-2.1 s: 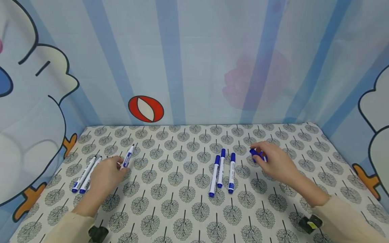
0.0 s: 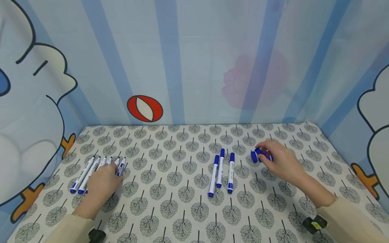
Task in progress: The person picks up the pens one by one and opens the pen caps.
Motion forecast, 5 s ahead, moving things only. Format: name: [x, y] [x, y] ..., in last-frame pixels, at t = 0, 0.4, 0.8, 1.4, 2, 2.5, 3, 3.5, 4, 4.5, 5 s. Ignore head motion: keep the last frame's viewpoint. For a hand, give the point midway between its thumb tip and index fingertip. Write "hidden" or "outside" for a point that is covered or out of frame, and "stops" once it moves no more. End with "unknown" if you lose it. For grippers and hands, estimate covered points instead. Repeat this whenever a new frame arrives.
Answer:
blue pen cap: [260, 152] [260, 152] [262, 151] [267, 148] [279, 144] [285, 145] [288, 149] [288, 152] [288, 153] stops
left hand: [124, 173] [125, 170] [129, 166] [145, 163] [163, 164] [178, 163] [191, 165] [202, 167] [206, 168] [211, 170] [214, 173]
right hand: [253, 149] [252, 150] [254, 149] [259, 146] [270, 143] [276, 144] [279, 148] [279, 149] [278, 149] [279, 148] [282, 144]

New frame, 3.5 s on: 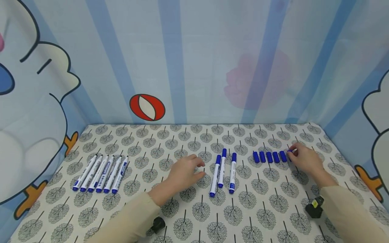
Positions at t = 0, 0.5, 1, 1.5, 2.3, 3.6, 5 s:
white marker pen: [215, 178] [215, 178] [215, 178] [215, 178] [211, 175] [203, 165] [199, 169]
left hand: [203, 167] [208, 168] [212, 170] [215, 173] [208, 176] [201, 164] [195, 167]
right hand: [281, 150] [281, 150] [282, 148] [284, 144] [275, 141] [256, 144] [226, 159]

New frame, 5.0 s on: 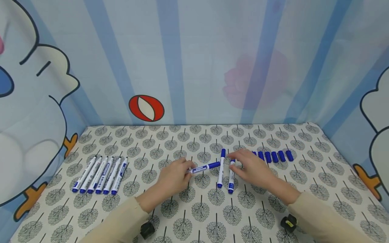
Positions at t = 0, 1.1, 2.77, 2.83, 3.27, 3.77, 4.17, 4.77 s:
white marker pen: [198, 169] [202, 166] hidden [179, 163] [173, 166] [164, 166] [156, 164] [146, 164]
blue pen cap: [215, 165] [221, 164] hidden hidden [249, 161] [247, 160] [247, 160] [244, 159]
right hand: [225, 159] [214, 163] unknown

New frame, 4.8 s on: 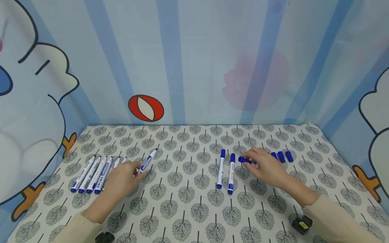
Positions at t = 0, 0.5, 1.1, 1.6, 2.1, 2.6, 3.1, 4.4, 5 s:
white marker pen: [145, 164] [137, 167] [136, 173] [133, 175] [128, 174] stops
blue pen cap: [244, 160] [242, 159] [243, 160] [243, 161] [243, 161] [243, 163] [244, 164] [263, 153] [279, 147]
left hand: [147, 167] [140, 170] [138, 176] [137, 176] [133, 172] [132, 172] [132, 172] [158, 168] [174, 170]
right hand: [238, 158] [236, 157] [237, 158] [237, 159] [237, 159] [238, 160] [239, 161] [255, 152] [270, 145]

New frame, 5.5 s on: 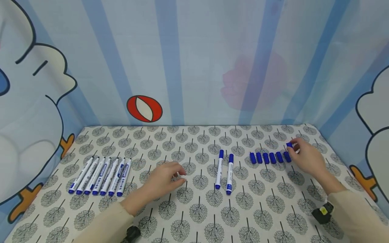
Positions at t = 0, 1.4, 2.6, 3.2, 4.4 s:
blue pen cap: [291, 145] [294, 155] hidden hidden [294, 156]
white marker pen: [219, 171] [219, 171] [220, 170] [219, 170] [211, 166]
left hand: [186, 173] [207, 169] [217, 167] [216, 168] [208, 166]
right hand: [281, 144] [285, 152] [279, 141] [264, 141] [246, 148]

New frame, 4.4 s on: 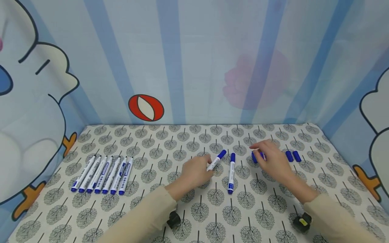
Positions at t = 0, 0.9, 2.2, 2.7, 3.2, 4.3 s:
white marker pen: [212, 165] [207, 171] [199, 174] [201, 171] [200, 170] [168, 164]
blue pen cap: [222, 155] [223, 164] [217, 173] [219, 170] [218, 170] hidden
left hand: [210, 166] [203, 170] [196, 172] [198, 168] [196, 167] [168, 162]
right hand: [248, 148] [232, 158] [213, 169] [212, 167] [211, 167] unknown

